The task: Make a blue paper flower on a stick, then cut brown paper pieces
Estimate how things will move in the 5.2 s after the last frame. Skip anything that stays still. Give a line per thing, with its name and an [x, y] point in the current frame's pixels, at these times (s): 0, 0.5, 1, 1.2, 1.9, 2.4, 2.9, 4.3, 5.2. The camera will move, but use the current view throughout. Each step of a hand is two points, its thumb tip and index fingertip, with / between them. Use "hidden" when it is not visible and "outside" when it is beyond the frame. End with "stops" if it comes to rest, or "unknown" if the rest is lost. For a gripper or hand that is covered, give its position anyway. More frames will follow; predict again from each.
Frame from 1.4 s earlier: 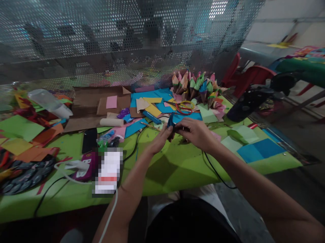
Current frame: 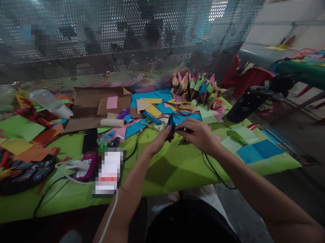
blue paper flower with brown base: [172, 126] [172, 126] [172, 126] [172, 126] [171, 126] [167, 124] [160, 120] [145, 117] [155, 120]
wooden pencil-like stick: hidden hidden hidden hidden hidden hidden hidden [177, 118] [181, 111]
small blue paper sheet: [189, 117] [189, 117] [189, 117] [189, 117] [189, 117] [189, 117] [189, 117] [167, 123] [176, 127]
left hand: [172, 123]/[172, 133] [173, 125]/[172, 135] [172, 125]/[172, 135] [172, 124]/[171, 135] [173, 124]/[171, 133] [170, 121]/[168, 130] [160, 117]/[164, 128] [147, 113]/[150, 125] [156, 116]/[158, 128]
right hand: [178, 130]/[174, 133] [177, 131]/[174, 133] [177, 131]/[174, 134] [177, 132]/[174, 135] [188, 128]/[189, 132] [200, 127]/[195, 129] [193, 126]/[187, 124] [178, 129]/[174, 120] [185, 108]/[183, 108]

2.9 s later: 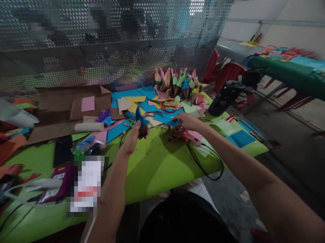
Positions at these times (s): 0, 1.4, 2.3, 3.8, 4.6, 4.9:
blue paper flower with brown base: [142, 122] [124, 121] [136, 122] [138, 123] stops
wooden pencil-like stick: hidden [158, 119] [160, 112] [159, 114] [162, 111] [160, 112]
small blue paper sheet: [167, 119] [146, 127] [154, 131] [153, 134] [157, 132] [156, 133]
left hand: [140, 119]/[147, 130] [124, 116]/[131, 129] [136, 119]/[140, 130] [139, 120]/[142, 130] stops
right hand: [178, 124]/[172, 122] [160, 130]/[156, 121] [164, 109]/[163, 108] [160, 111]/[161, 111] [166, 106]/[165, 107] [162, 107]/[163, 108]

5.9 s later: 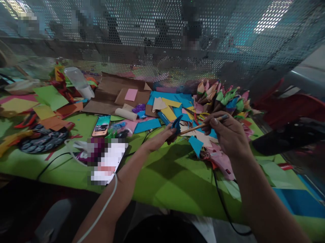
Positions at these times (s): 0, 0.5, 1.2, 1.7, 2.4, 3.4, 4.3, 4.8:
left hand: [177, 129]/[174, 134] [178, 127]/[174, 134] [177, 127]/[176, 133] [176, 126]/[176, 132] [176, 126]/[177, 132] [176, 126]/[175, 133] [177, 125]/[172, 132] [169, 120]/[173, 138]

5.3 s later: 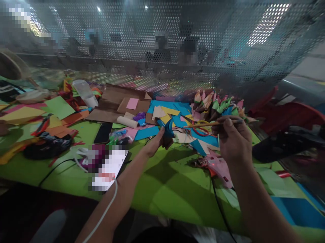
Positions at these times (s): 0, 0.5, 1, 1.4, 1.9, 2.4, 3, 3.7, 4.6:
blue paper flower with brown base: [168, 132] [165, 129] [165, 127] [164, 129] [159, 124] [154, 121] [156, 150] [168, 123] hidden
wooden pencil-like stick: [211, 124] [231, 113] [213, 122] [204, 126] [211, 119] [242, 106] [240, 107] [210, 116] [186, 129]
small blue paper sheet: [198, 147] [209, 140] [195, 144] [188, 146] [189, 141] [210, 140] [220, 144] [212, 147] [206, 152]
left hand: [164, 126]/[172, 141] [171, 139]/[169, 135] [173, 137]/[169, 134] [169, 135]/[166, 134] [162, 131]/[162, 130] [158, 129]/[158, 127] [161, 155]/[155, 153] [177, 123]/[178, 120] [181, 125]/[181, 128]
right hand: [226, 121]/[221, 121] [238, 117]/[241, 115] unknown

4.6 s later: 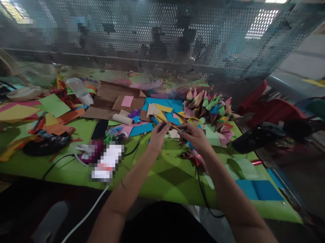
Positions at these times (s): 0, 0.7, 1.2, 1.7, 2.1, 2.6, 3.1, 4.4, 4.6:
wooden pencil-like stick: [174, 126] [170, 154] stops
small blue paper sheet: [190, 145] [198, 136] [193, 139] [193, 139] [194, 138] [194, 139] [195, 139] [196, 133] [196, 133]
small plastic bag of dark beads: [121, 138] [121, 138] [121, 138] [121, 138] [121, 138] hidden hidden [166, 135] [165, 137]
left hand: [170, 123]/[171, 125] [173, 149]/[170, 152] [152, 126]/[152, 126] [138, 123]/[139, 118] [136, 124]/[133, 119] [140, 123]/[136, 120] [134, 128]/[128, 123] [164, 139]/[164, 134] [164, 140]/[164, 134]
right hand: [176, 132]/[176, 131] [202, 117]/[198, 122] [207, 117]/[207, 122] [204, 121]/[205, 119] [204, 120]/[204, 120] [202, 121]/[202, 121] [201, 122]/[200, 122] [171, 138]/[172, 139] [171, 138]/[171, 139]

